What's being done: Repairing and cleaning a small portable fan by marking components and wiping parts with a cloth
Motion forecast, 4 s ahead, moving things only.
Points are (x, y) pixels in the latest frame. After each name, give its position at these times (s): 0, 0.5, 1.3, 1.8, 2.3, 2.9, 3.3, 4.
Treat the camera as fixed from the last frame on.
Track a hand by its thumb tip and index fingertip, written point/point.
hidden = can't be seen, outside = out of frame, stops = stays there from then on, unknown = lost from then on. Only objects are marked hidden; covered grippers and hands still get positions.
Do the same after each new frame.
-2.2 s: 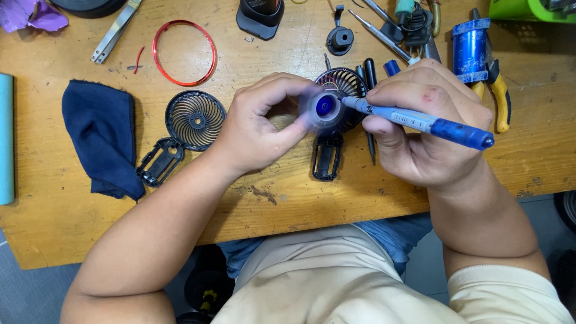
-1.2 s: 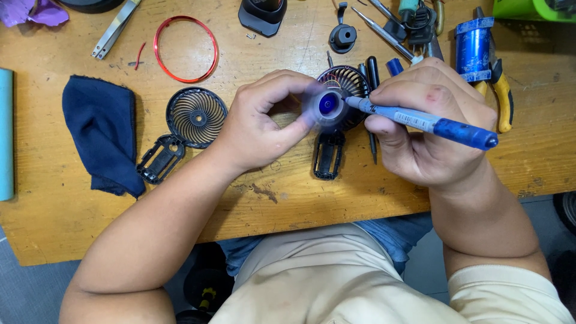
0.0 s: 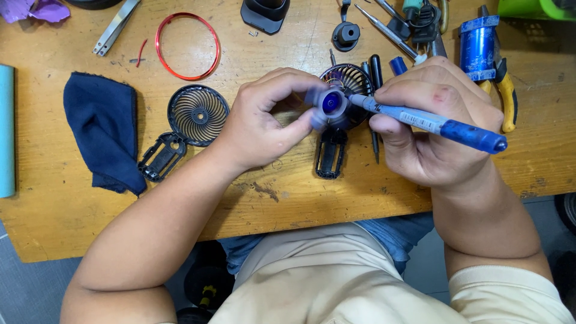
blue marker pen: (427, 121) (426, 121) (422, 114) (423, 115) (553, 45) (447, 64) (398, 55) (415, 49)
blue marker cap: (399, 67) (399, 67) (399, 67) (399, 67) (399, 67) (412, 67) (349, 57) hidden
translucent purple fan blade: (331, 103) (331, 104) (333, 101) (334, 100) (318, 89) (312, 72) (312, 82) (314, 76)
left hand: (321, 112)/(326, 91) (319, 108)/(326, 90) (321, 110)/(328, 87) (319, 110)/(326, 87) (315, 100)/(314, 81) (317, 84)/(314, 68) (323, 104)/(323, 84) (316, 104)/(321, 84)
right hand: (375, 120)/(379, 95) (373, 120)/(379, 95) (374, 117)/(383, 90) (376, 118)/(382, 92) (522, 35)/(526, 12) (411, 80)/(418, 65) (355, 76)/(379, 37) (392, 48)/(386, 16)

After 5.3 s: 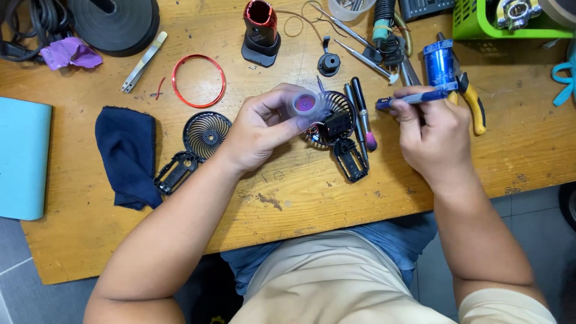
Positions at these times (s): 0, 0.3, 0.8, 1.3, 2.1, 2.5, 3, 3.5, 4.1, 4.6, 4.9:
blue marker pen: (419, 96) (419, 95) (407, 67) stops
blue marker cap: (386, 103) (385, 105) (402, 114) hidden hidden hidden hidden hidden hidden hidden hidden
translucent purple fan blade: (305, 103) (307, 100) (319, 98) (324, 115) (322, 129) (346, 119) (358, 69) (321, 77) (296, 77) stops
small silver motor: hidden hidden hidden hidden hidden (315, 128) (306, 111) (301, 106) (298, 100) stops
left hand: (310, 122)/(314, 106) (314, 123)/(314, 107) (313, 125)/(315, 112) (314, 131)/(312, 119) (316, 139)/(307, 131) (317, 139)/(310, 132) (308, 125)/(309, 109) (305, 120)/(304, 100) (305, 116)/(299, 96) stops
right hand: (398, 101)/(399, 95) (397, 99)/(396, 98) (397, 67)/(413, 40) (305, 143)/(299, 93) (319, 136)/(305, 113) (330, 123)/(324, 104) (341, 79)/(360, 33) (335, 84)/(331, 58) (312, 127)/(331, 115) (310, 123)/(327, 110) (315, 120)/(324, 107)

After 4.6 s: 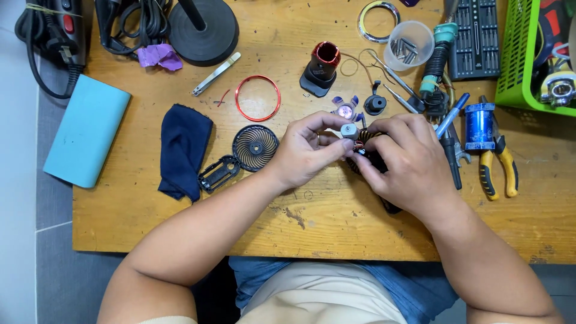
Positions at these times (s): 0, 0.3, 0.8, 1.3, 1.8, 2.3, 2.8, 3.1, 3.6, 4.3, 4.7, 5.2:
small silver motor: (349, 131) (350, 130) (349, 130) (348, 132) (351, 142) (323, 129) (289, 139) stops
black battery pack with wires: (371, 156) (372, 155) (370, 155) (372, 157) (377, 156) (366, 126) (320, 129) (328, 127) stops
black domed fan housing with handle: (370, 165) (370, 165) (370, 165) (370, 165) (370, 165) (370, 165) (370, 165) (370, 165) (370, 165) (367, 165) (380, 176) (438, 134)
navy blue cloth: (184, 150) (184, 150) (184, 150) (184, 150) (184, 150) (184, 150) (184, 150) (184, 150) (184, 150) (160, 151) (232, 202) (356, 166)
left hand: (350, 145)/(349, 128) (350, 145)/(350, 128) (350, 146)/(350, 127) (349, 147)/(348, 127) (352, 157)/(354, 135) (327, 140)/(323, 132) (293, 144)/(281, 142) outside/(381, 302) outside/(389, 315) (151, 162)/(150, 164) (193, 199)/(213, 190) (318, 148)/(351, 133)
right hand: (352, 153)/(372, 145) (357, 151)/(369, 141) (356, 150)/(368, 144) (350, 164)/(372, 146) (370, 171)/(375, 139) (361, 135)/(367, 108) (322, 137)/(326, 118) (281, 225)/(277, 208) (308, 302)/(314, 283) (364, 197)/(384, 181) (381, 206)/(403, 205) (471, 187)/(464, 194)

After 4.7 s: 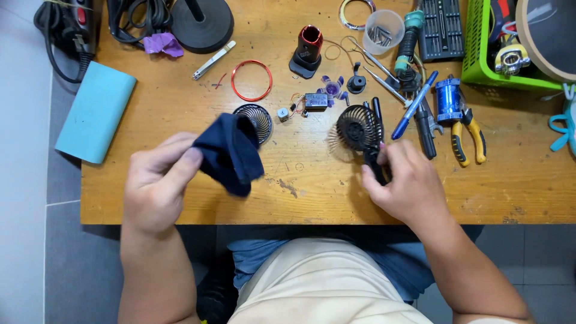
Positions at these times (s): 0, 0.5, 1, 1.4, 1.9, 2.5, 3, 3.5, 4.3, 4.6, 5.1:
black domed fan housing with handle: (362, 137) (398, 77) (354, 99) (378, 89) (395, 90) (376, 67) (350, 75) (325, 86) (379, 95) (371, 108) (393, 107)
navy blue cloth: (230, 153) (338, 120) (332, 151) (322, 140) (328, 120) (340, 142) (336, 135) (328, 140) (340, 143) (329, 144) (348, 167)
left hand: (197, 150)/(214, 143) (305, 105)/(332, 89) (345, 127)/(340, 113) (328, 117)/(334, 99) (324, 115)/(327, 81) (317, 133)/(334, 111) (323, 139)/(335, 117) (331, 128)/(331, 126) (352, 144)/(351, 136) (330, 122)/(339, 138) (357, 159)/(358, 160)
right hand: (365, 169)/(384, 165) (431, 123)/(427, 134) (389, 106)/(373, 120) (393, 101)/(358, 89) (394, 109)/(370, 88) (400, 83)/(372, 95) (384, 112)/(379, 106) (345, 126)/(353, 110) (413, 94)/(398, 72) (395, 110)/(404, 71) (412, 90)/(407, 68)

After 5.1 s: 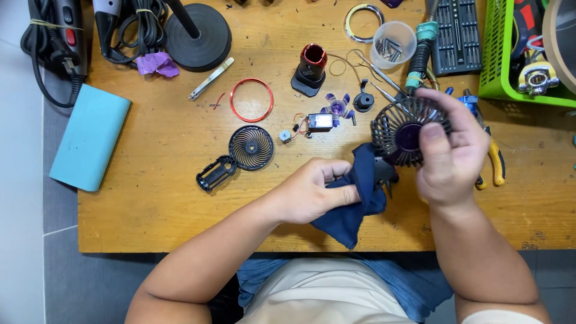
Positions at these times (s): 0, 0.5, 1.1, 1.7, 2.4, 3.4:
black domed fan housing with handle: (405, 137) (384, 145) (398, 143) (395, 145) (381, 169) (383, 157)
navy blue cloth: (356, 198) (355, 187) (343, 169) (347, 186) (359, 205) (343, 202)
left hand: (365, 191)/(367, 190) (357, 168)/(369, 165) (333, 149)/(350, 146) (357, 189)/(363, 179) (371, 200)/(383, 196) (344, 185)/(359, 180)
right hand: (428, 123)/(421, 94) (402, 139)/(399, 106) (444, 134)/(431, 97) (425, 159)/(426, 107) (412, 184)/(405, 131) (413, 161)/(408, 116)

